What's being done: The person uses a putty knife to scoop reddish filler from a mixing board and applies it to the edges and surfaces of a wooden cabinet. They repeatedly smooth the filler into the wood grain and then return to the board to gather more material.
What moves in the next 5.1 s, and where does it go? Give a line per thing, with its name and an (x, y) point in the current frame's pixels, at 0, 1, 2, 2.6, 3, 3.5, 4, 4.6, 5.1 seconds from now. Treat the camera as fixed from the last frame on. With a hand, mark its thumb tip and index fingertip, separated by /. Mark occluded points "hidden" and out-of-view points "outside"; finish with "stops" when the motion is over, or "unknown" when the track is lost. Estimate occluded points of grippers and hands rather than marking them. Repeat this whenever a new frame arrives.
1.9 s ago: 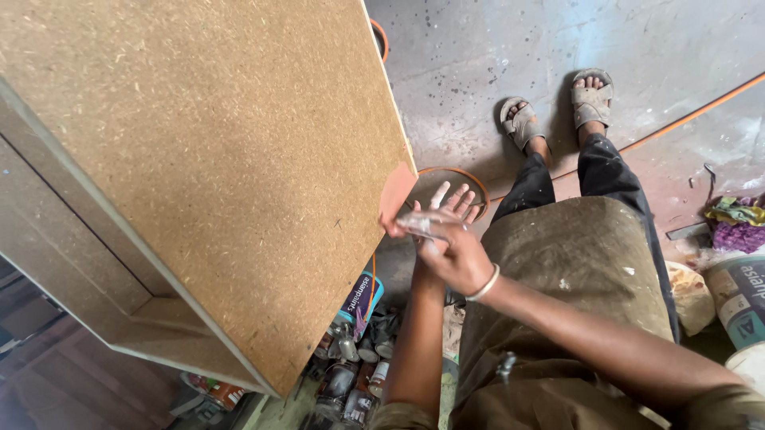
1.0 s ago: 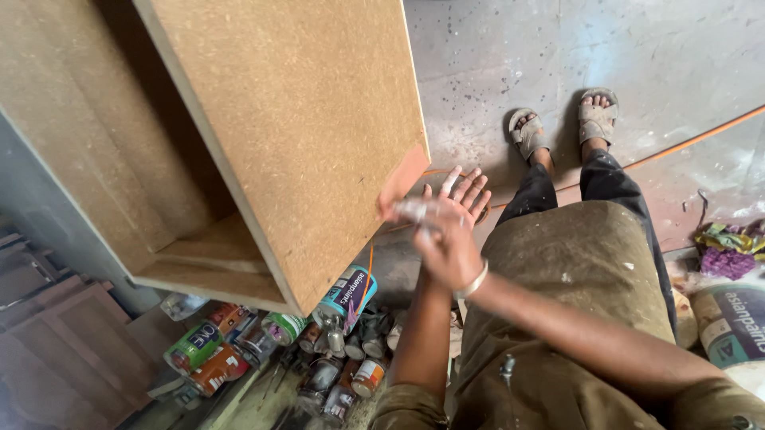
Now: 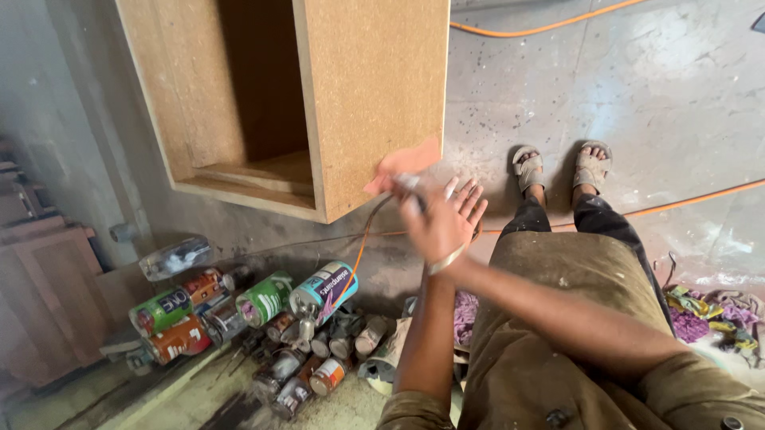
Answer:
metal putty knife with reddish filler: (394, 185) (382, 190) (372, 207) (389, 183) (481, 153) outside outside outside outside
left hand: (422, 202)/(456, 181) (419, 191)/(451, 171) (420, 193)/(456, 180) (425, 194)/(456, 181) (438, 171)/(472, 160) (460, 58)/(497, 43) (471, 32)/(497, 24) (477, 65)/(508, 58) (481, 82)/(512, 72)
right hand: (413, 211)/(415, 190) (394, 211)/(377, 189) (385, 238)/(378, 212) (401, 204)/(391, 188) (495, 148)/(484, 149) outside outside outside outside

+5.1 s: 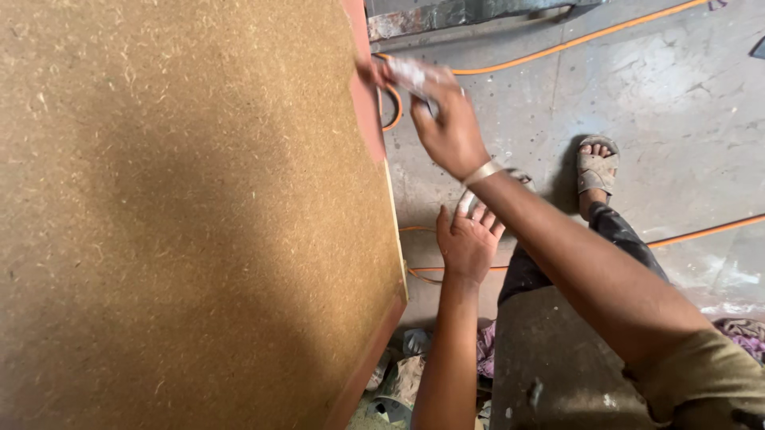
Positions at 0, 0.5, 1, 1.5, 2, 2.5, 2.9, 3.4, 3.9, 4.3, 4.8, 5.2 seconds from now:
metal putty knife with reddish filler: (394, 81) (396, 58) (405, 209) (422, 134) (401, 262) (420, 242) (404, 237) (402, 262) (407, 262) (411, 243) (408, 226) (410, 328)
left hand: (441, 205)/(475, 182) (436, 190)/(473, 167) (441, 226)/(469, 207) (441, 196)/(478, 176) (423, 249)/(471, 219) (449, 243)/(484, 232) (447, 249)/(482, 240) (460, 274)/(485, 261) (449, 280)/(475, 267) (446, 277)/(471, 268) (454, 284)/(477, 276) (446, 294)/(475, 282)
right hand: (417, 110)/(396, 79) (415, 83)/(405, 62) (427, 210)/(400, 188) (428, 164)/(422, 138) (422, 272)/(399, 251) (428, 255)/(427, 230) (417, 247)/(407, 227) (408, 283)/(402, 257) (416, 276)/(400, 262) (423, 262)/(415, 242) (425, 242)/(414, 219) (425, 339)/(405, 325)

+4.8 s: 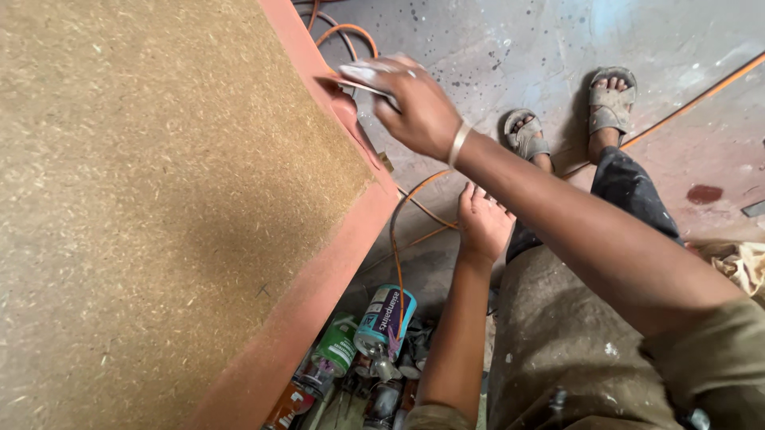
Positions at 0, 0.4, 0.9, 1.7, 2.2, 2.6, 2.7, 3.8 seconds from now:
metal putty knife with reddish filler: (355, 86) (415, 230) (351, 110) (415, 221) (484, 204) (463, 313) (461, 347) (363, 339)
left hand: (469, 182)/(495, 165) (462, 194)/(494, 171) (483, 183)/(513, 164) (461, 179)/(496, 149) (454, 216)/(483, 196) (399, 235)/(439, 226) (384, 246)/(432, 237) (356, 270)/(372, 257)
right hand: (386, 104)/(357, 72) (441, 241)/(406, 226) (365, 124)/(353, 90) (445, 225)/(415, 208) (508, 199)/(488, 204) (482, 332)/(466, 319) (474, 365)/(460, 353) (361, 347)/(361, 337)

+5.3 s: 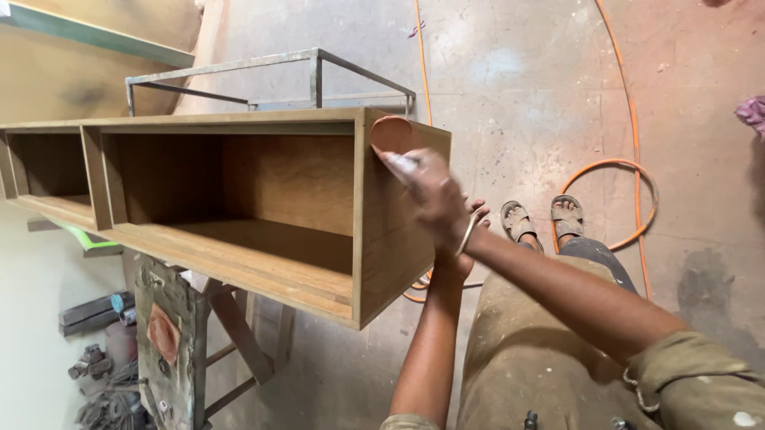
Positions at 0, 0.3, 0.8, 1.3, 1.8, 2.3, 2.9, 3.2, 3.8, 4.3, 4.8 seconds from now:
metal putty knife with reddish filler: (397, 168) (426, 134) (423, 124) (429, 141) (452, 114) (424, 171) (413, 128) (466, 141) (459, 153) (471, 146) (460, 137)
left hand: (450, 207)/(459, 193) (445, 208)/(458, 197) (448, 212)/(463, 200) (451, 222)/(466, 211) (459, 221)/(473, 211) (463, 213)/(480, 208) (478, 204)/(494, 200) (480, 205)/(500, 202) (470, 198)/(493, 196) (477, 206)/(493, 205) (478, 207)/(496, 204)
right hand: (409, 173)/(402, 155) (427, 129)/(420, 144) (420, 137)/(413, 127) (427, 130)/(423, 148) (453, 117)/(438, 105) (429, 187)/(424, 158) (422, 135)/(418, 151) (470, 144)/(465, 131) (459, 148)/(458, 162) (476, 141)/(473, 151) (466, 142)/(464, 154)

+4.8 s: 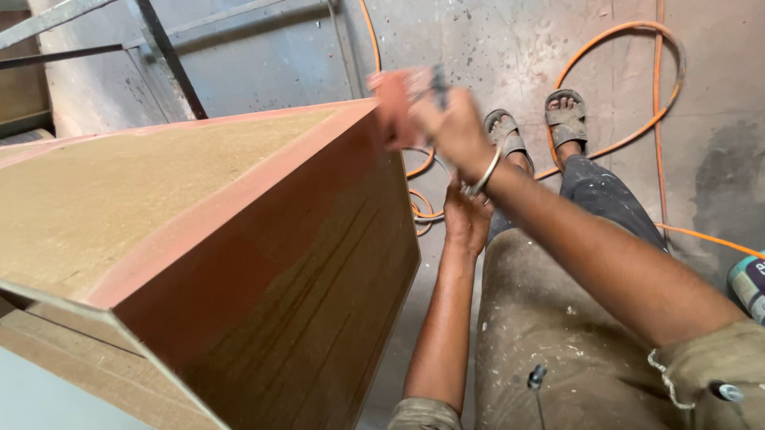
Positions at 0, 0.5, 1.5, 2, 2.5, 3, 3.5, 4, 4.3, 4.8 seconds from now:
metal putty knife with reddish filler: (408, 104) (407, 113) (224, 307) (445, 245) (404, 333) (414, 297) (431, 249) (438, 261) (408, 293) (421, 271)
left hand: (455, 177)/(480, 166) (455, 176)/(479, 163) (470, 183)/(490, 169) (448, 250)/(477, 234) (429, 262)/(456, 253) (404, 268)/(441, 253) (401, 250)/(419, 239) (404, 253)/(428, 244) (401, 260)/(430, 246) (416, 242)/(427, 223)
right hand: (419, 112)/(420, 130) (415, 117)/(416, 134) (268, 320)/(279, 327) (453, 256)/(454, 257) (408, 344)/(409, 328) (421, 310)/(412, 292) (438, 258)/(432, 247) (440, 271)/(430, 267) (411, 311)/(411, 305) (421, 284)/(413, 281)

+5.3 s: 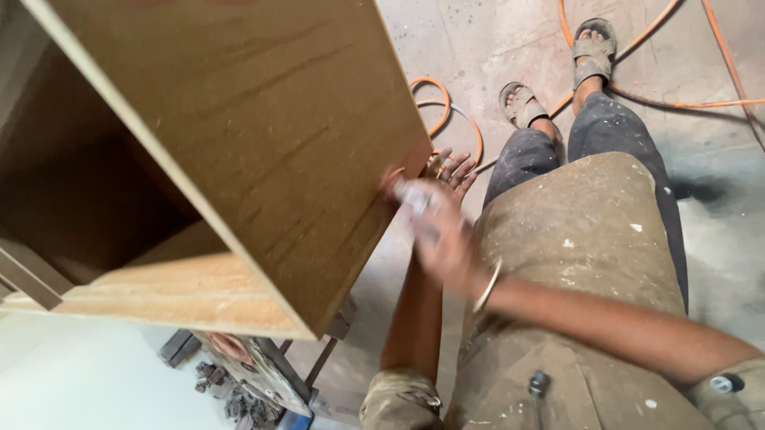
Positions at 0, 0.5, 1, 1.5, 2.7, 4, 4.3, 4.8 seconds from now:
metal putty knife with reddish filler: (410, 195) (410, 199) (385, 237) (407, 211) (350, 303) (391, 228) (360, 371) (302, 375)
left hand: (428, 164)/(449, 152) (417, 186)/(438, 163) (421, 190)/(440, 166) (421, 200)/(429, 170) (434, 207)/(444, 186) (438, 218)/(445, 191) (404, 222)/(415, 189) (350, 297)/(353, 291)
right hand: (408, 213)/(404, 192) (414, 221)/(403, 203) (392, 265)/(381, 239) (406, 220)/(390, 217) (374, 321)/(351, 308) (397, 231)/(369, 220) (361, 375)/(325, 358) (298, 370)/(297, 368)

